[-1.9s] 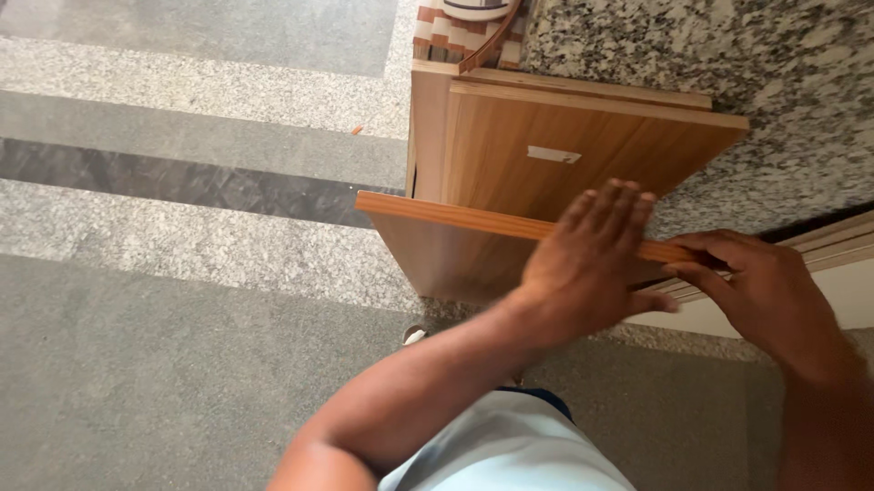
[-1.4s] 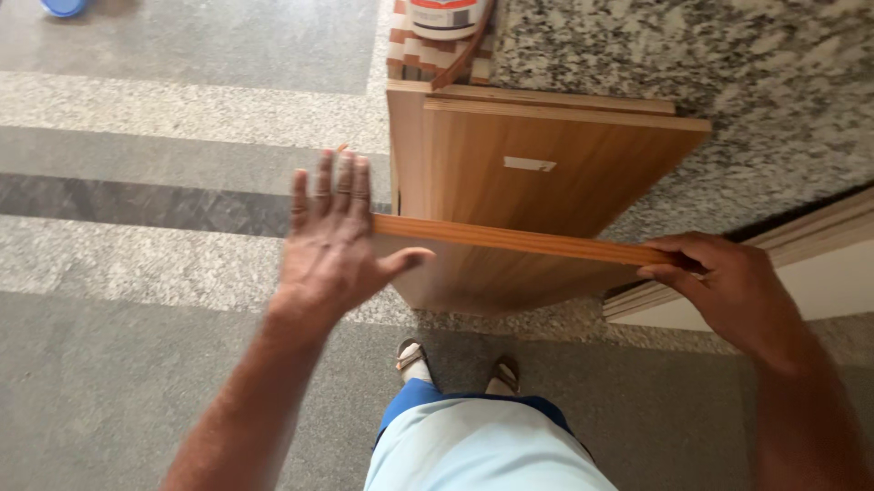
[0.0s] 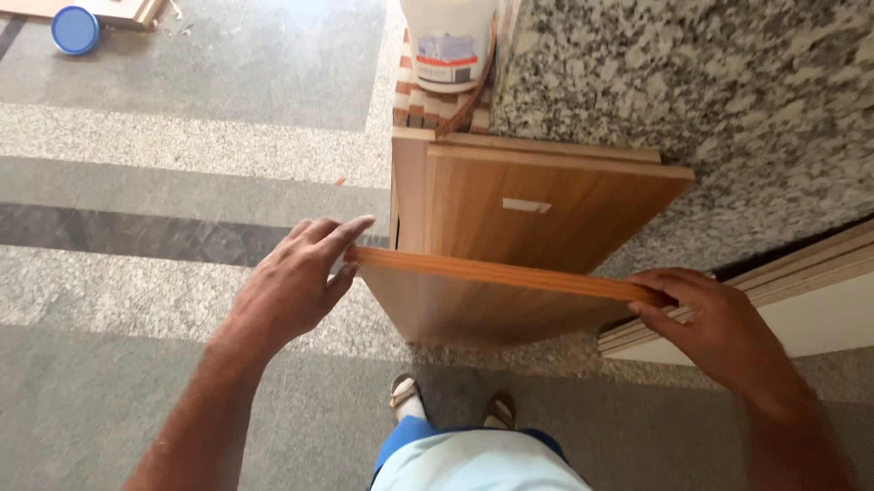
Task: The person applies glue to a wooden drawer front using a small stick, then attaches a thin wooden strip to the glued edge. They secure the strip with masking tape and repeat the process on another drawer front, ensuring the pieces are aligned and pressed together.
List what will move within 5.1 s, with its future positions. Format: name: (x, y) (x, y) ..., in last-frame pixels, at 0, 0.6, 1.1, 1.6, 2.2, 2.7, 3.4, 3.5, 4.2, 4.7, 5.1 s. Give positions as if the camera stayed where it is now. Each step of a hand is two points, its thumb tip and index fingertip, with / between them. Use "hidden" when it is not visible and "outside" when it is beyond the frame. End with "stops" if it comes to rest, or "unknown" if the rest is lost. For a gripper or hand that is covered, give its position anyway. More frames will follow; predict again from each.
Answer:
wooden drawer front with orange edge strip: (494, 297) (494, 299) (494, 303) (500, 323) (498, 323) (488, 301) (508, 290) (507, 301) (497, 337) (489, 332) (490, 322)
roll of masking tape: hidden hidden hidden outside outside (449, 90) (385, 307) (379, 321) (364, 334) (367, 321) (369, 316)
left hand: (363, 270)/(367, 215) (360, 278)/(377, 221) (391, 46)/(389, 55) outside outside unknown
right hand: (628, 304)/(635, 279) (626, 321)/(623, 280) (464, 266)/(484, 255) (519, 267)/(537, 265) (522, 275)/(538, 269) (497, 244)/(516, 247) (394, 259)/(407, 234) (391, 265)/(407, 242) (390, 332)/(396, 305) (398, 323)/(391, 292) (400, 313)/(405, 304)

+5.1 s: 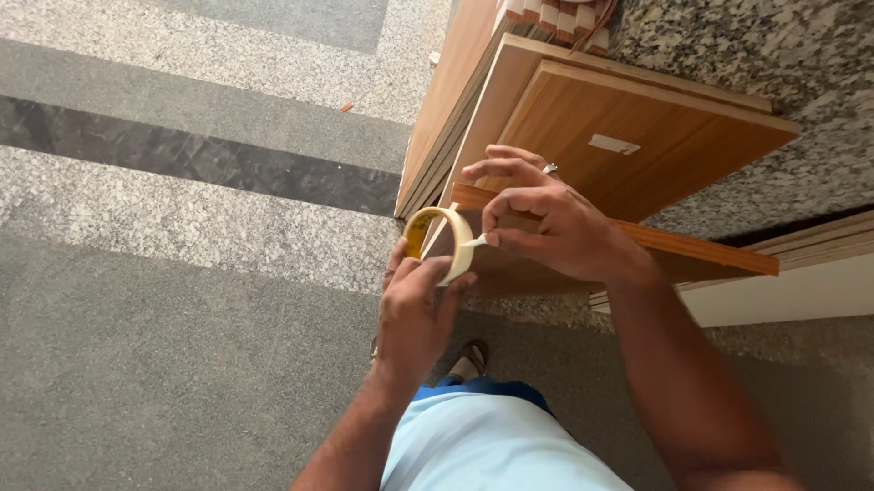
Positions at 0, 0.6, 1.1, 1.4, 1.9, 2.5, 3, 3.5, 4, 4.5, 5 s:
roll of masking tape: (438, 245) (459, 269) (461, 248) (460, 251) (459, 253) (459, 253) (488, 298) (472, 267) (488, 258) (491, 246) (483, 249)
left hand: (473, 277)/(462, 264) (474, 251)/(481, 282) (467, 244)/(478, 262) (466, 234)/(476, 260) (465, 223)/(478, 260) (463, 216)/(477, 246) (495, 276)/(506, 295) (493, 283)/(501, 269) (496, 243)/(504, 264) (494, 232)/(502, 249) (492, 213)/(497, 250)
right hand: (482, 244)/(485, 235) (491, 180)/(494, 188) (482, 171)/(493, 169) (479, 173)/(493, 173) (448, 199)/(431, 198) (463, 211)/(483, 194) (465, 216)/(486, 185) (487, 211)/(486, 147) (517, 166)/(519, 179) (494, 163)/(509, 164) (481, 182)/(471, 192)

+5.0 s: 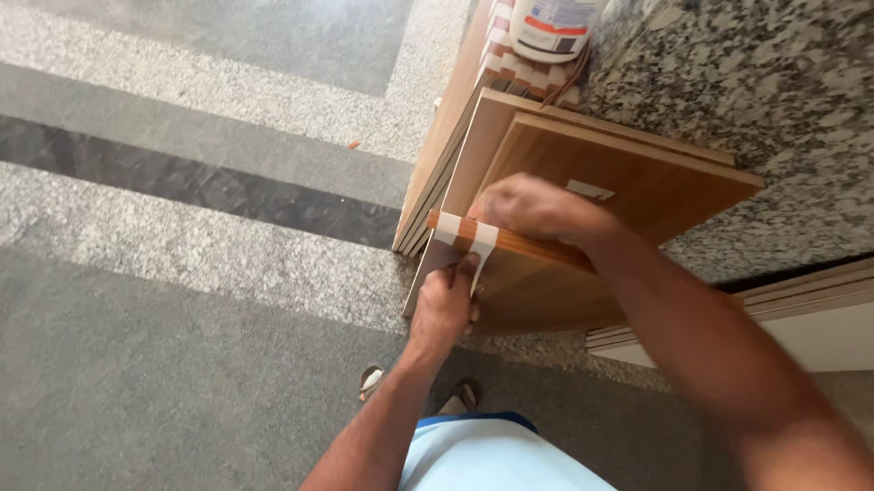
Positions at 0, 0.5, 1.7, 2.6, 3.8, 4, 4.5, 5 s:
wooden drawer front with orange edge strip: (553, 284) (553, 288) (554, 293) (550, 290) (551, 275) (551, 278) (543, 281) (535, 283)
roll of masking tape: (464, 284) (465, 283) (502, 294) (498, 299) (546, 295) (542, 297) (536, 299) (528, 309)
left hand: (474, 248)/(479, 285) (474, 244)/(482, 279) (520, 295)/(527, 316) (509, 267)/(513, 300) (558, 320)/(568, 325) (564, 312)/(561, 327) (545, 299)/(557, 320) (535, 281)/(544, 317)
right hand: (458, 219)/(451, 228) (473, 247)/(497, 228) (541, 215)/(538, 215) (503, 226)/(490, 229) (554, 290)/(553, 261) (574, 237)/(576, 246) (565, 217)/(570, 222) (524, 246)/(526, 258)

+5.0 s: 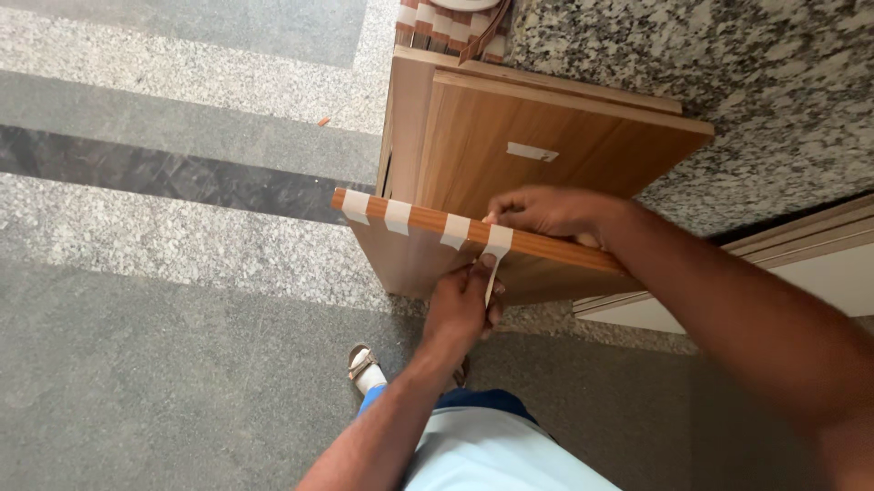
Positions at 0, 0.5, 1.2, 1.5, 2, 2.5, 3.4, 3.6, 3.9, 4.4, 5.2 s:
wooden drawer front with orange edge strip: (485, 256) (490, 256) (491, 260) (488, 256) (485, 257) (480, 262) (480, 264) (480, 263) (481, 266) (479, 261) (481, 276)
roll of masking tape: (481, 284) (480, 283) (494, 322) (501, 297) (503, 281) (516, 286) (505, 296) (505, 299) (520, 317) (555, 303) (549, 304)
left hand: (486, 255)/(498, 290) (487, 250)/(499, 283) (501, 278)/(516, 280) (526, 315)/(536, 304) (528, 279)/(532, 311) (525, 279)/(537, 307) (515, 261)/(521, 300) (509, 265)/(522, 296) (509, 286)/(527, 296) (568, 331)/(585, 324) (551, 305)/(565, 323)
right hand: (466, 219)/(473, 231) (483, 252)/(498, 225) (482, 252)/(511, 223) (509, 267)/(506, 201) (545, 203)/(547, 209) (526, 210)/(540, 211) (520, 265)/(533, 238) (516, 267)/(539, 237) (512, 267)/(541, 240) (565, 299)/(568, 271) (567, 226)/(573, 231)

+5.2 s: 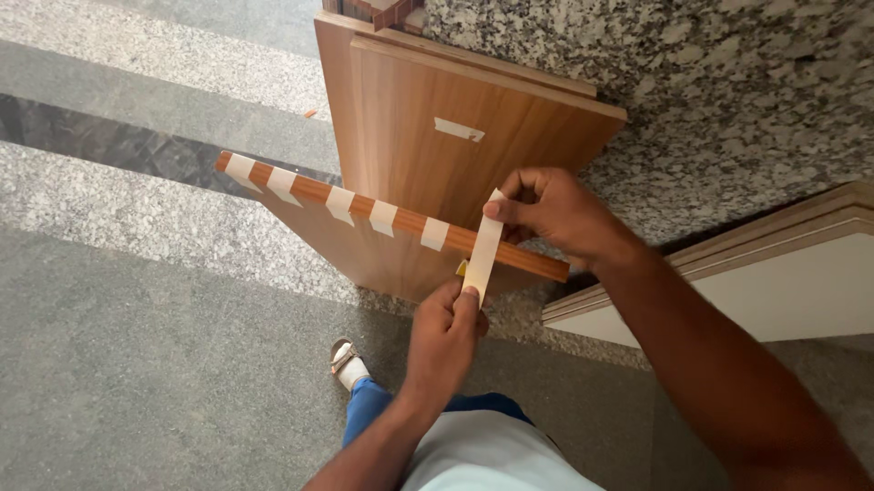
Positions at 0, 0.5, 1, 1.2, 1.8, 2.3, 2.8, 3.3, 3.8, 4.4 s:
roll of masking tape: (471, 285) (467, 293) (467, 295) (470, 293) (511, 299) (496, 298) (497, 303) stops
left hand: (471, 286)/(487, 306) (474, 265)/(482, 298) (476, 267)/(484, 298) (465, 273)/(482, 298) (524, 338)/(534, 328) (511, 299)/(516, 334) (512, 309)/(521, 336) (509, 286)/(511, 318) (511, 283)/(510, 312) (494, 286)/(506, 316)
right hand: (489, 206)/(499, 213) (457, 236)/(439, 229) (472, 269)/(502, 251) (469, 264)/(502, 240) (524, 303)/(525, 262) (530, 219)/(532, 223) (529, 225)/(539, 232) (515, 246)/(489, 252) (518, 288)/(523, 257) (505, 283)/(522, 262)

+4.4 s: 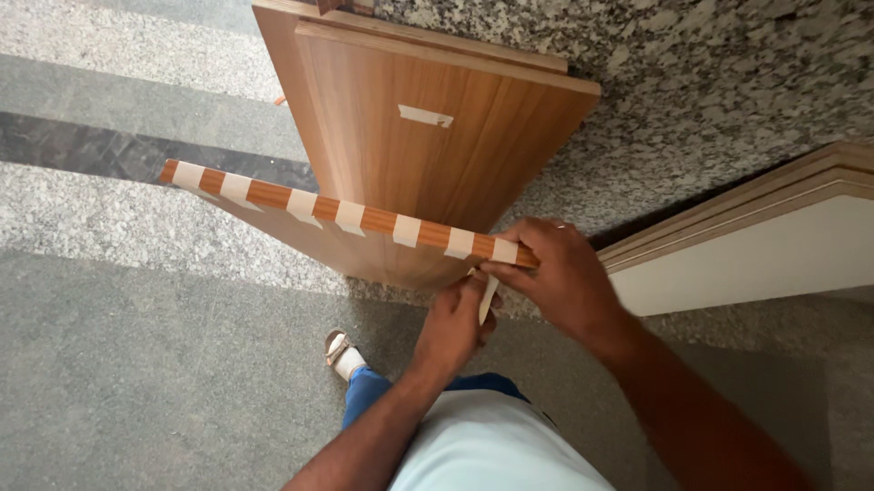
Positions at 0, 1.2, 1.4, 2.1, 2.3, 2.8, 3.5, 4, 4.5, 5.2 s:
wooden drawer front with orange edge strip: (366, 248) (364, 244) (361, 244) (364, 242) (362, 240) (360, 243) (381, 236) (413, 259) (421, 272) (342, 227)
roll of masking tape: (481, 296) (498, 291) (498, 291) (498, 292) (495, 296) (493, 297) (428, 290) outside outside outside
left hand: (478, 276)/(492, 304) (513, 291)/(521, 321) (514, 293)/(524, 322) (504, 267)/(511, 296) (504, 266)/(510, 289) (489, 284)/(502, 299) (406, 294)/(415, 284) (274, 11)/outside (313, 43)/(309, 3) (377, 259)/(402, 190)
right hand: (487, 273)/(504, 251) (522, 222)/(523, 223) (516, 222)/(519, 227) (531, 236)/(508, 224) (511, 267)/(511, 240) (497, 269)/(506, 243) (503, 260)/(512, 241) (534, 291)/(542, 273) (540, 303)/(546, 288) (486, 269)/(494, 255)

